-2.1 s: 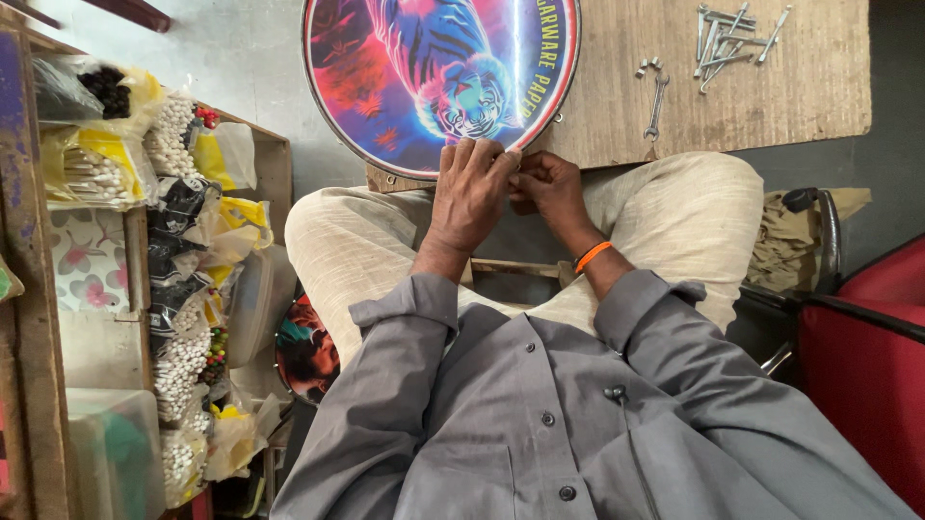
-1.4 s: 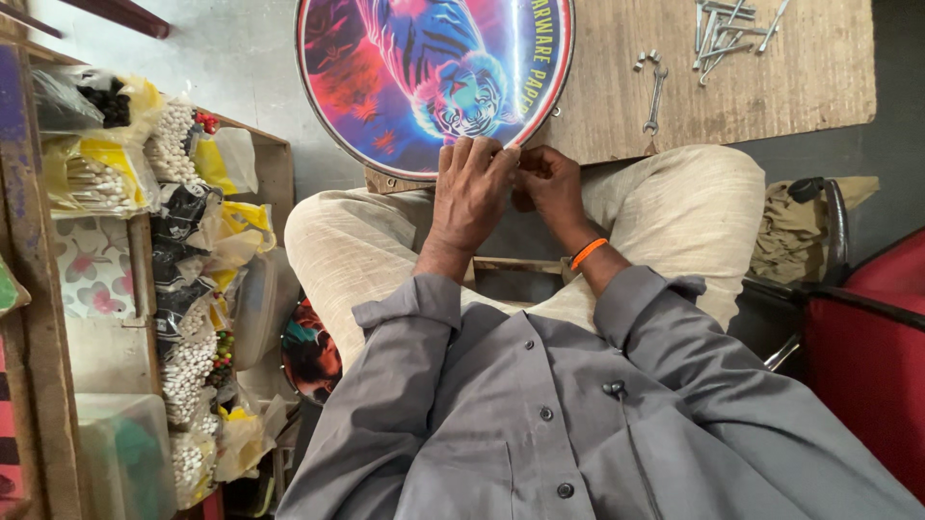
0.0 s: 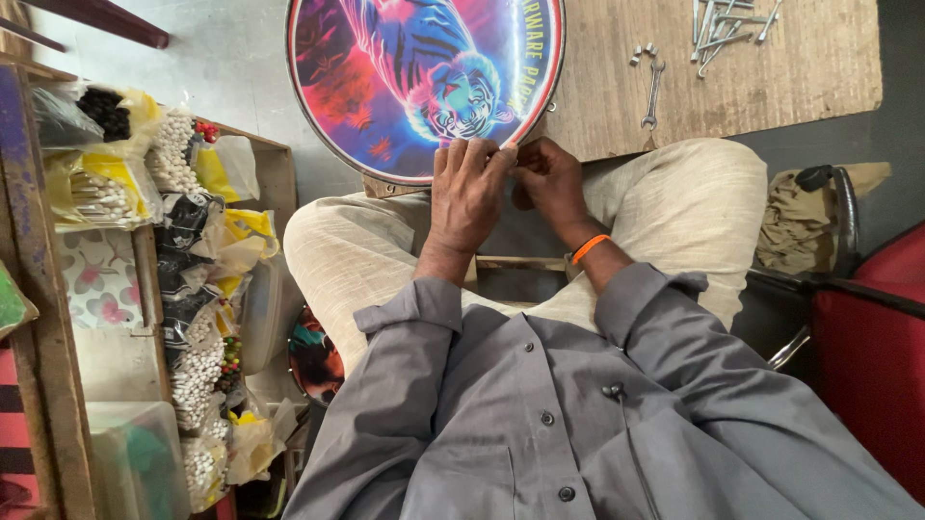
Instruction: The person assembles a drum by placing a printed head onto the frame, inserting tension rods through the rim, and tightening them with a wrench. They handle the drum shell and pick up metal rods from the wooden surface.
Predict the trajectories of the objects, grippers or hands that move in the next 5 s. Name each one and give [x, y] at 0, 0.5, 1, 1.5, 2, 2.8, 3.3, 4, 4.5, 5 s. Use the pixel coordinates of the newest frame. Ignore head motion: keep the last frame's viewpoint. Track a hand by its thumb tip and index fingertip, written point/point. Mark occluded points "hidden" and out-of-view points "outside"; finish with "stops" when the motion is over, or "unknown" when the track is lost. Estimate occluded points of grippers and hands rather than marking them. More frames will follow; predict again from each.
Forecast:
steel drum with tiger-print head: [425, 69] [425, 69] [427, 68] [429, 61] [435, 62] stops
right hand: [510, 168]/[518, 160] [533, 149]/[557, 102] [528, 165]/[584, 54] [524, 180]/[547, 149] [524, 179]/[571, 77] [522, 180]/[569, 83] [538, 145]/[615, 51] [532, 146]/[599, 48] [547, 140]/[632, 30] [517, 177]/[566, 74]

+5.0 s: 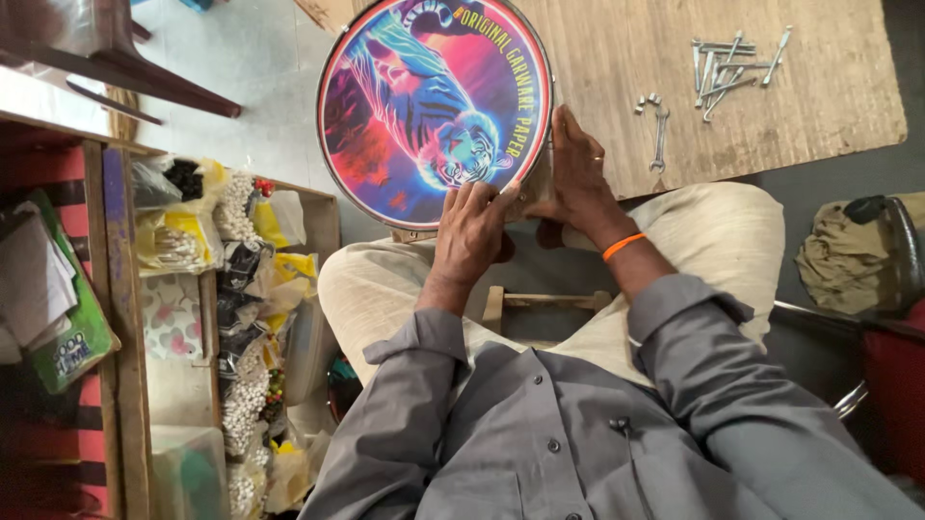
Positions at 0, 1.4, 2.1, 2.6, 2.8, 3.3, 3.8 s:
left hand: [499, 211]/[517, 183] [503, 206]/[512, 177] [496, 204]/[509, 176] [500, 208]/[509, 179] [499, 204]/[508, 178] [498, 205]/[509, 176] [496, 197]/[503, 164]
right hand: [523, 215]/[560, 121] [515, 204]/[537, 183] [519, 200]/[526, 185] [518, 207]/[529, 186] [517, 195]/[527, 185] [520, 199]/[528, 187] [519, 194]/[523, 180]

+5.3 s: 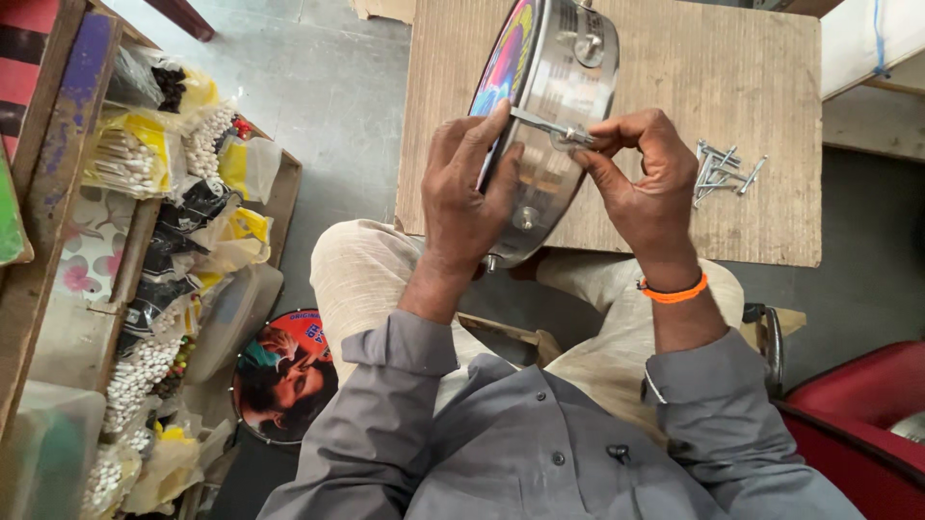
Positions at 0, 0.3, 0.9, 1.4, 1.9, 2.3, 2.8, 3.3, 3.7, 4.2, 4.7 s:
steel drum with tiger-print head: [546, 123] [549, 121] [538, 121] [540, 126] [536, 124] [540, 122] [542, 124] [543, 125] [542, 125] [541, 137] [563, 142]
hooked metal tension rod: [549, 126] [549, 122] [533, 117] [537, 117] [535, 117] [534, 113] [535, 115] [538, 114] [535, 109] [562, 114] [582, 31]
left hand: [515, 149]/[504, 100] [536, 157]/[502, 93] [509, 136]/[491, 88] [510, 140]/[494, 93] [511, 138]/[494, 91] [513, 136]/[495, 95] [512, 137]/[496, 95] [515, 137]/[500, 96] [514, 134]/[498, 94] [489, 239]/[482, 202] [503, 172]/[493, 121]
right hand: [570, 153]/[595, 133] [567, 141]/[591, 132] [557, 136]/[573, 121] [560, 140]/[576, 124] [557, 146]/[574, 119] [562, 135]/[578, 120] [563, 136]/[584, 120] [568, 136]/[584, 118] [572, 126]/[582, 113] [580, 128]/[605, 122] [635, 66]/[644, 33]

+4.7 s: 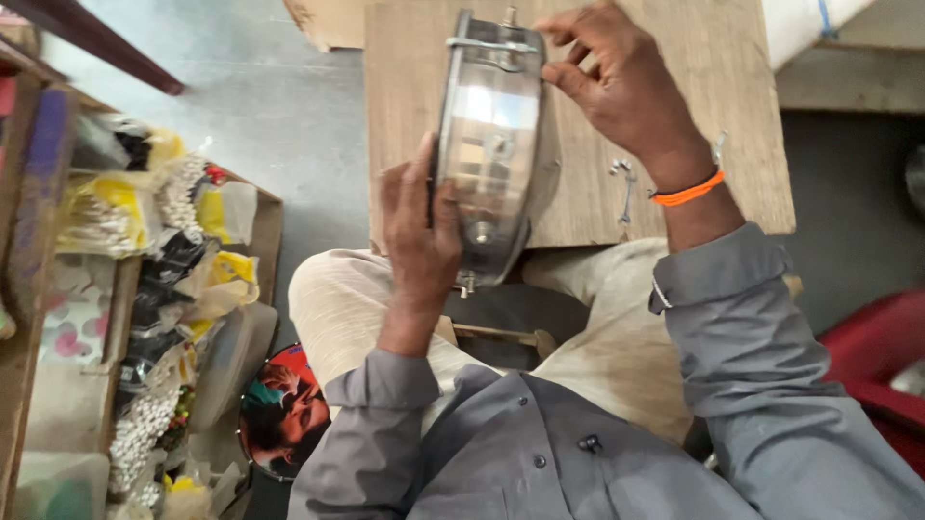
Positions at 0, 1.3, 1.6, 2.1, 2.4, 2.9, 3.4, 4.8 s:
steel drum with tiger-print head: [496, 147] [529, 114] [532, 125] [536, 129] [535, 149] [531, 175] [511, 221] [501, 210]
hooked metal tension rod: [491, 45] [541, 9] [546, 19] [547, 18] [549, 29] [532, 54] [531, 82] [487, 78]
hooked metal tension rod: hidden [665, 174] [655, 191] [629, 167] [606, 146] [540, 85] [477, 117] [464, 126]
left hand: [446, 183]/[427, 138] [461, 166]/[437, 124] [464, 170]/[442, 130] [460, 174]/[435, 132] [465, 180]/[444, 137] [476, 196]/[462, 153] [469, 161]/[436, 103] [426, 133]/[447, 175]
right hand: [550, 68]/[552, 38] [654, 194]/[664, 199] [665, 170]/[671, 169] [654, 167]/[664, 160] [659, 162]/[669, 162] [585, 99]/[583, 88] [513, 113]/[504, 102] [485, 138]/[484, 110]

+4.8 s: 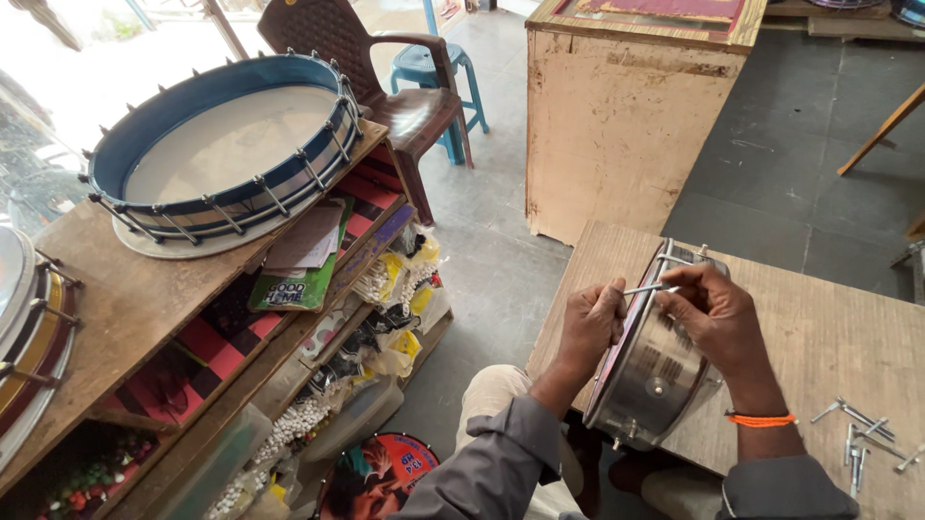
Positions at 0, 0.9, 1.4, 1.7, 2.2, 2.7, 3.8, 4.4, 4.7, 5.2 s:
steel drum with tiger-print head: [658, 351] [658, 334] [658, 334] [658, 334] [658, 334] [668, 339] [648, 319] stops
hooked metal tension rod: [679, 261] [684, 254] [684, 254] [684, 254] [684, 254] [682, 262] [655, 248] stops
hooked metal tension rod: [646, 289] [646, 286] [641, 287] [652, 305] [660, 312] [668, 323] [642, 302] stops
left hand: [617, 283]/[620, 316] [622, 278]/[619, 301] [616, 294]/[616, 285] [619, 300]/[621, 292] [625, 305]/[633, 295] [642, 341]/[634, 299] [612, 320]/[606, 282] stops
right hand: [663, 298]/[667, 281] [652, 289]/[649, 278] [659, 289]/[652, 272] [716, 267]/[709, 239] [701, 267]/[699, 245] [719, 272]/[710, 269] [703, 331]/[698, 319] [676, 317]/[684, 306] stops

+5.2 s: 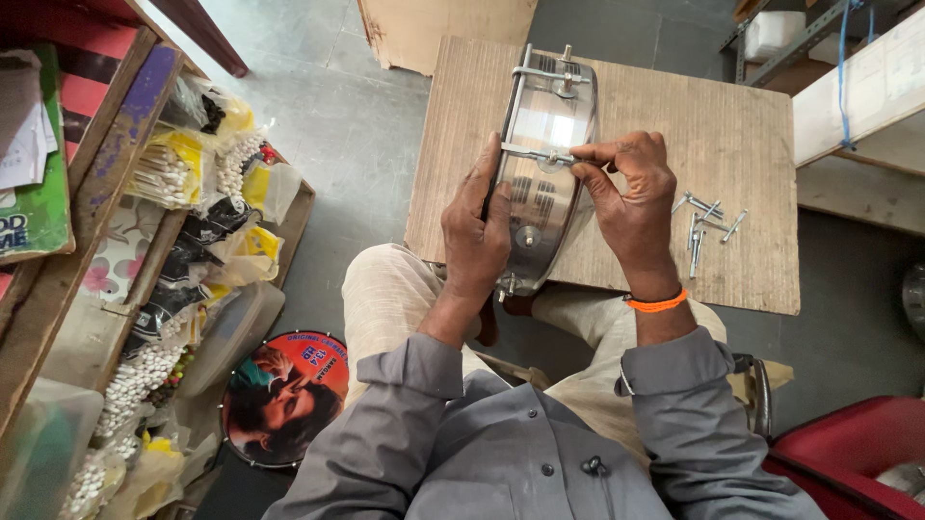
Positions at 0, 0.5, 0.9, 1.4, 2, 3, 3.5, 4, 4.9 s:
right hand: [570, 167]/[577, 152] [563, 181]/[570, 153] [571, 166]/[589, 157] [562, 161]/[586, 155] [617, 173]/[581, 152] [631, 184]/[583, 150] [634, 177]/[582, 148] [632, 177]/[577, 149] [593, 170]/[587, 141]

